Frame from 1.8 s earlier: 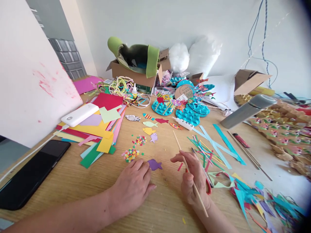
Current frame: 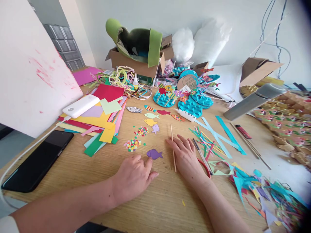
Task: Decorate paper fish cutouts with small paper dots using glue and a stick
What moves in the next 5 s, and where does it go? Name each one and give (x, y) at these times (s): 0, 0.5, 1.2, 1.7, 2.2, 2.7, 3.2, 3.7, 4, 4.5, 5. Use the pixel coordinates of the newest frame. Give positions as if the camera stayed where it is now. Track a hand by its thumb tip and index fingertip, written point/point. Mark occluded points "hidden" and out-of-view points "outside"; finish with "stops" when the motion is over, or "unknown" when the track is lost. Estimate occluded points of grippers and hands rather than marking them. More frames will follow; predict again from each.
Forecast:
thin wooden stick: (173, 148) (198, 155) (196, 115) (214, 110) (200, 144) (187, 161) (188, 149) (176, 147) stops
white glue bottle: (187, 115) (187, 115) (185, 115) (195, 107) (179, 142) (167, 161) (178, 146) (167, 145) stops
left hand: (155, 174)/(150, 161) (156, 173)/(150, 162) (161, 184)/(155, 176) (161, 190)/(156, 181) (157, 176)/(158, 168) (154, 164)/(158, 152) (159, 175)/(157, 159) (158, 180)/(156, 159) stops
right hand: (178, 150)/(166, 141) (179, 147)/(174, 145) (191, 114)/(190, 111) (197, 114)/(199, 109) (186, 143)/(188, 138) (165, 174)/(170, 154) (172, 148)/(173, 144) (159, 149)/(165, 147) (158, 149)/(164, 146) (160, 149)/(165, 146) (161, 148)/(166, 145)

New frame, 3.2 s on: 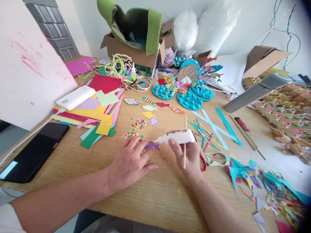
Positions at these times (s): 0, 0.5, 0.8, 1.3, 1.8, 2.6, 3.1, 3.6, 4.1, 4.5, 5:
thin wooden stick: (185, 140) (173, 139) (172, 139) (173, 139) (174, 138) (172, 139) (176, 138) (171, 139) stops
white glue bottle: (176, 137) (165, 137) (163, 136) (165, 136) (165, 136) (164, 136) (167, 137) (163, 137) stops
left hand: (156, 166)/(155, 150) (155, 170)/(153, 150) (154, 170)/(153, 150) (155, 169)/(153, 150) (155, 170)/(153, 151) (154, 171)/(153, 151) (155, 171)/(153, 150) (157, 173)/(152, 151) stops
right hand: (169, 139)/(171, 136) (157, 140)/(162, 139) (156, 141)/(161, 138) (157, 141)/(163, 138) (158, 140)/(164, 137) (156, 141)/(162, 137) (159, 140)/(164, 137) (156, 141)/(161, 138) stops

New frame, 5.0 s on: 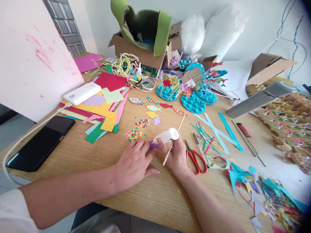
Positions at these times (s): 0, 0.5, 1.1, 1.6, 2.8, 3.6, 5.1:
right hand: (158, 140)/(164, 138) (158, 140)/(163, 138) (162, 139)/(168, 136) (162, 140)/(167, 137) (157, 142)/(164, 142) (161, 140)/(166, 139) (163, 139)/(170, 138)

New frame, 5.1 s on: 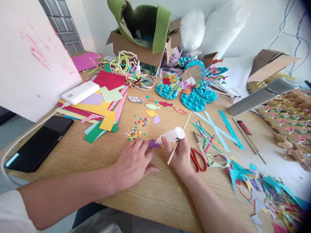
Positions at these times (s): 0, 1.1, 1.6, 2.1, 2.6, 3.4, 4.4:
thin wooden stick: (179, 138) (175, 138) (173, 139) (173, 138) stops
white glue bottle: (171, 135) (167, 136) (165, 138) (165, 137) stops
right hand: (163, 138)/(170, 137) (159, 141)/(166, 140) (157, 142)/(164, 142) (158, 141)/(165, 141) stops

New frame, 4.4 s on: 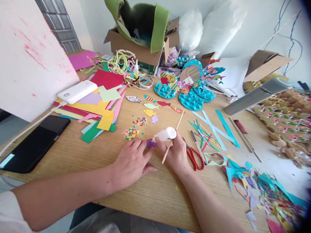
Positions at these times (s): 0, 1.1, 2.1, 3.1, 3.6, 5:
thin wooden stick: (173, 137) (171, 138) (173, 138) (183, 137) (199, 128) (211, 113)
white glue bottle: (164, 135) (163, 137) (165, 136) (175, 134) (188, 129) (182, 129)
right hand: (158, 139)/(164, 139) (156, 141)/(163, 141) (157, 140)/(165, 139) (167, 136)/(171, 135) (186, 131)/(186, 122) (200, 103)/(185, 107)

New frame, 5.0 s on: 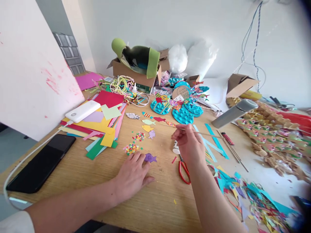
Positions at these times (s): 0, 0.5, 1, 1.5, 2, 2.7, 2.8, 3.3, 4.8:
thin wooden stick: (195, 132) (177, 135) (177, 138) (167, 127) (163, 125) (162, 126) (162, 127) (155, 126) (169, 139)
right hand: (186, 125)/(176, 127) (175, 131)/(168, 136) (161, 132)/(159, 133) (155, 128)/(154, 134) (150, 131)/(150, 135) (147, 132)/(148, 136) (148, 132)/(149, 136) (145, 133)/(145, 136) (154, 140)/(154, 145)

